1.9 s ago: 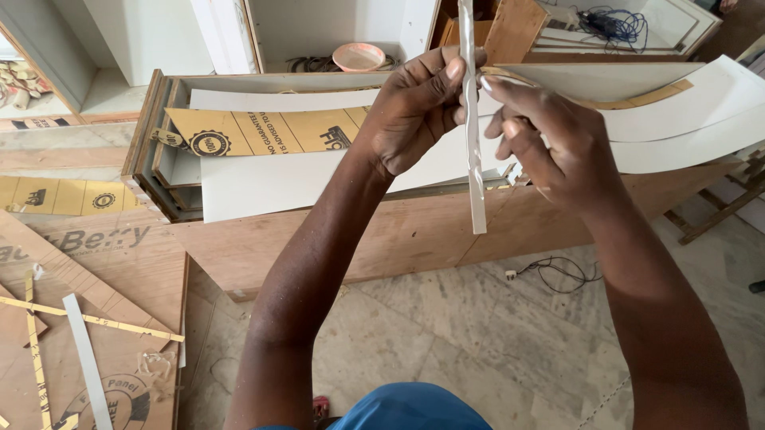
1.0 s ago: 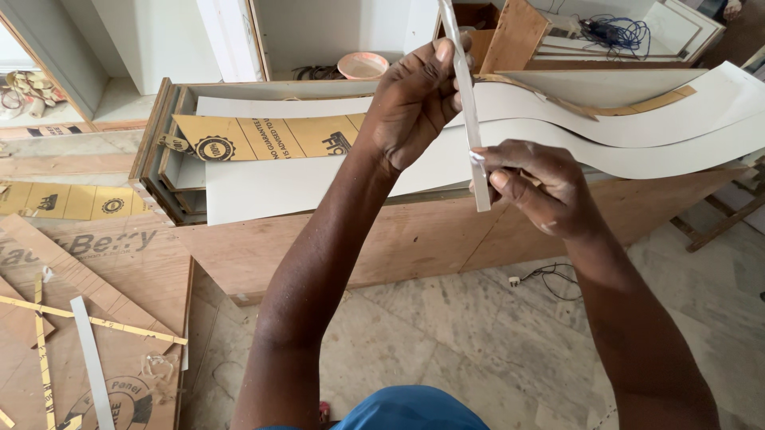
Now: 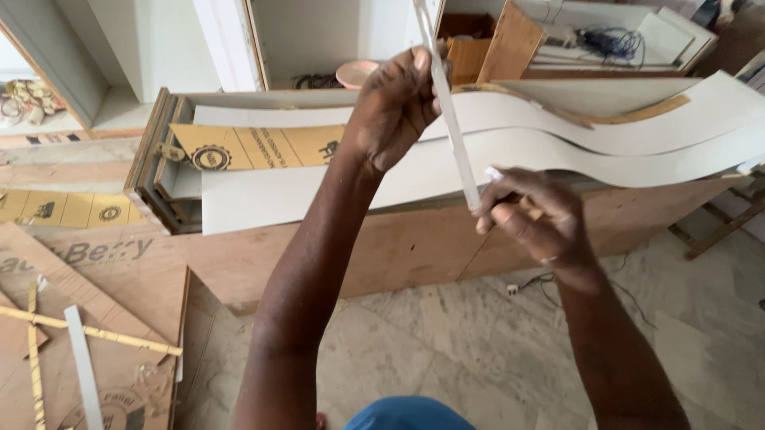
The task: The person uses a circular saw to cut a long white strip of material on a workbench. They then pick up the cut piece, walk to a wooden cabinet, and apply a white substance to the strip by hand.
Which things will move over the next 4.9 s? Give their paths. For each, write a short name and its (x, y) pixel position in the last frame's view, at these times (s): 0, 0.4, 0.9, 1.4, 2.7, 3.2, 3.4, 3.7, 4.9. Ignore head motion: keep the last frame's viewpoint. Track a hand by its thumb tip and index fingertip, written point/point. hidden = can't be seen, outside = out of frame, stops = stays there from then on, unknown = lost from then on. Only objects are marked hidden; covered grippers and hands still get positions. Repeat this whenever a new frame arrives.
narrow white laminate strip: (447, 105) (450, 108) (454, 111) (450, 113) (443, 176) (441, 177) (438, 176) (438, 179) (450, 125)
left hand: (418, 59)/(439, 58) (422, 59)/(444, 58) (427, 61)/(450, 63) (428, 73)/(448, 70) (450, 141)/(471, 133) (449, 143)/(469, 133) (449, 143)/(468, 133) (447, 145)/(465, 134) (442, 119)/(455, 109)
right hand: (501, 212)/(495, 173) (485, 219)/(476, 190) (490, 213)/(481, 188) (489, 231)/(470, 222) (565, 85)/(542, 59) (535, 93)/(504, 79) (534, 103)/(505, 91) (534, 99)/(515, 77) (448, 176)/(508, 120)

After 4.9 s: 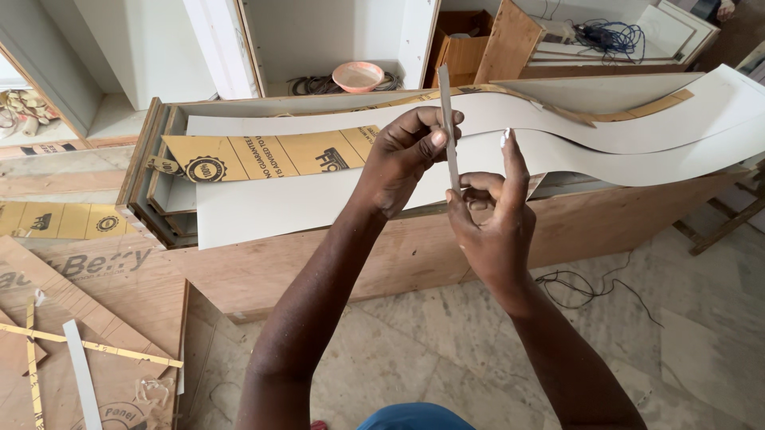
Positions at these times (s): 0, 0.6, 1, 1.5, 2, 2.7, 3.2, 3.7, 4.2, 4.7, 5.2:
narrow white laminate strip: (451, 140) (433, 125) (427, 144) (437, 156) (438, 168) (434, 169) (428, 169) (435, 178) (431, 182) (419, 153) (419, 150)
left hand: (442, 134)/(455, 122) (415, 64)/(435, 60) (407, 44)/(431, 46) (409, 50)/(437, 50) (408, 59)/(438, 63) (402, 61)/(432, 62) (399, 65)/(431, 63) (405, 74)/(437, 75) (399, 74)/(431, 76) (373, 46)/(402, 54) (370, 43)/(397, 60)
right hand: (449, 192)/(514, 136) (434, 187)/(491, 120) (462, 126)/(457, 98) (460, 140)/(433, 126) (454, 145)/(430, 126) (459, 190)/(435, 175) (464, 185)/(446, 174) (480, 163)/(496, 126) (487, 184)/(506, 146) (460, 286)/(516, 226) (461, 268)/(513, 228)

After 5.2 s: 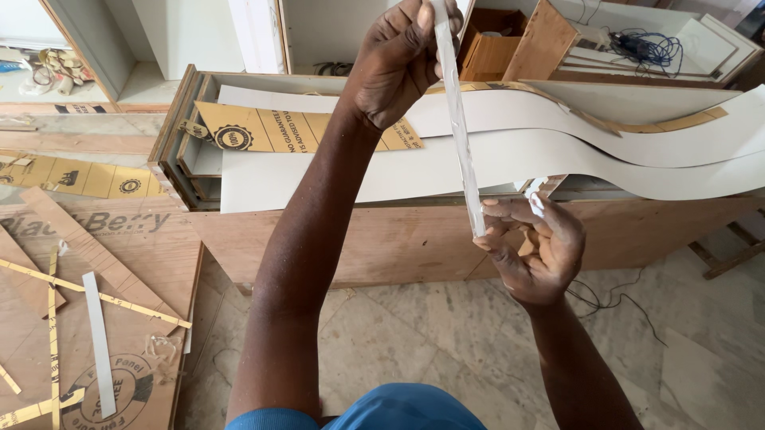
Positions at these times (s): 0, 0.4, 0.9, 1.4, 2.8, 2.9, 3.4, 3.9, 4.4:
narrow white laminate strip: (458, 117) (456, 106) (480, 94) (482, 96) (477, 93) (471, 101) (456, 120) (452, 120) (449, 123)
left hand: (423, 9)/(447, 28) (410, 9)/(434, 16) (409, 7)/(428, 12) (419, 7)/(436, 21) (413, 11)/(427, 20) (414, 12)/(430, 23) (429, 24)/(454, 29) (430, 23)/(453, 34) (431, 26)/(456, 35)
right hand: (483, 237)/(540, 198) (486, 224)/(534, 198) (501, 200)/(534, 186) (513, 183)/(540, 170) (501, 182)/(546, 172) (487, 200)/(532, 175) (469, 215)/(474, 184) (482, 180)/(461, 173) (466, 177)/(451, 162)

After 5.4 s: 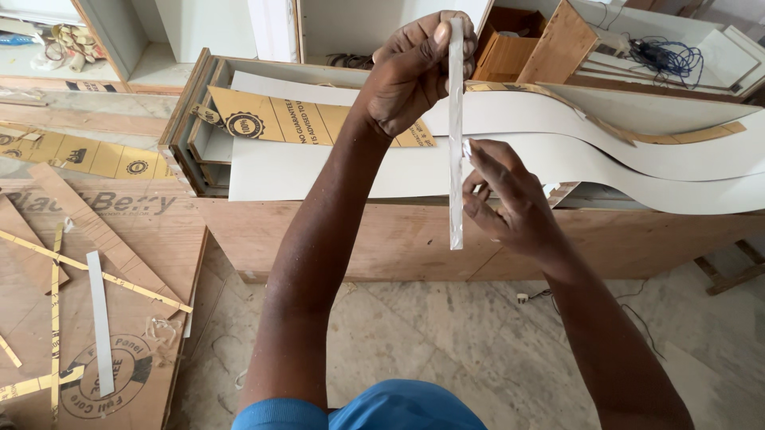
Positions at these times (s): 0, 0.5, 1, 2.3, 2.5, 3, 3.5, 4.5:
narrow white laminate strip: (455, 134) (445, 127) (450, 134) (438, 104) (438, 108) (445, 108) (412, 102) (193, 97)
left hand: (441, 26)/(467, 39) (429, 27)/(456, 32) (432, 28)/(459, 33) (396, 12)/(421, 20) (398, 16)/(420, 20) (409, 21)/(429, 24) (365, 18)/(384, 21) (136, 12)/(165, 15)
right hand: (461, 198)/(470, 146) (459, 204)/(449, 181) (465, 174)/(459, 140) (475, 234)/(450, 222) (478, 244)/(464, 230) (477, 221)/(457, 205) (462, 230)/(465, 184) (225, 108)/(201, 58)

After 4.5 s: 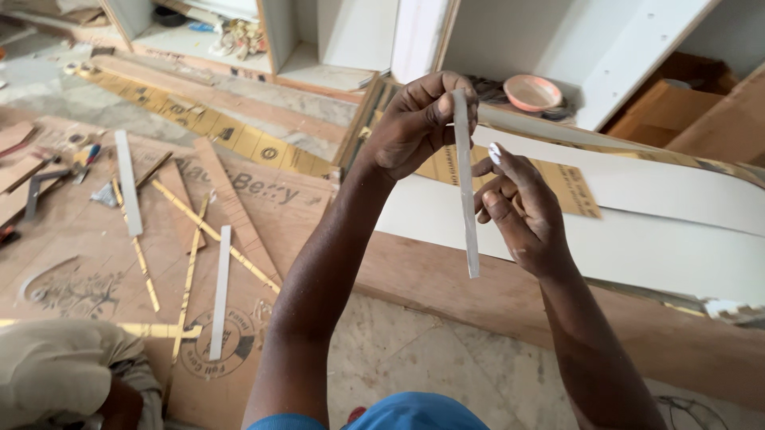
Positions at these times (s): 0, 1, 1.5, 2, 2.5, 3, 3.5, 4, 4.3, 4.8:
narrow white laminate strip: (466, 183) (297, 35) (262, 37) (210, 34) (189, 40) (175, 42) (173, 43) (180, 44) (183, 46) (187, 42)
left hand: (448, 95)/(468, 98) (278, 6)/(285, 5) (251, 10)/outside outside outside outside outside outside outside/(191, 2) (175, 1)/(193, 3)
right hand: (489, 197)/(494, 148) (299, 54)/outside (252, 29)/outside outside outside outside outside outside outside outside

